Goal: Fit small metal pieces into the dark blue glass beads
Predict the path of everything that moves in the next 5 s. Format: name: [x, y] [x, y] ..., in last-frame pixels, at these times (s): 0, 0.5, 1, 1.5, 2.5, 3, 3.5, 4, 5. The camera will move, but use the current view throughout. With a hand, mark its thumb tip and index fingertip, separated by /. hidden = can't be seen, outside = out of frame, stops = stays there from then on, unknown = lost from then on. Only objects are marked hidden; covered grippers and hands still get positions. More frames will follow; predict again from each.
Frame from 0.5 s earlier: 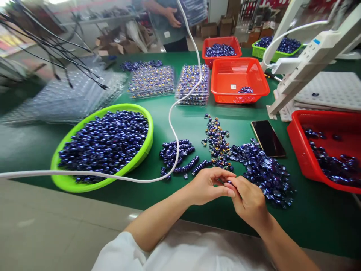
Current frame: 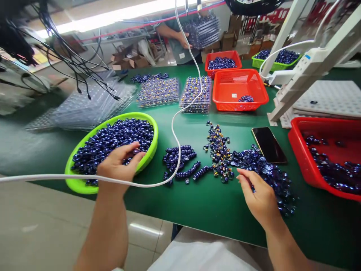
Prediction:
small metal piece: hidden hidden [231, 184] [228, 188] [219, 198] [222, 195] [227, 189] [239, 181] [234, 185]
dark blue glass bead: hidden hidden hidden hidden hidden hidden [225, 177] [230, 174] [232, 185]
left hand: [144, 152]/[136, 142] [209, 174]/[218, 168] [225, 186]/[230, 177] [229, 194]/[229, 188] [215, 205]/[214, 193] [187, 182]/[190, 179] [228, 180]/[227, 178] [231, 180]/[230, 171] [233, 187]/[237, 181]
right hand: [241, 178]/[237, 171] [224, 184]/[224, 184] [233, 184]/[233, 189] [228, 198]/[223, 182] [227, 198]/[222, 198] [229, 195]/[226, 196] [232, 193]/[229, 192] [242, 183]/[240, 182] [233, 183]/[236, 186]

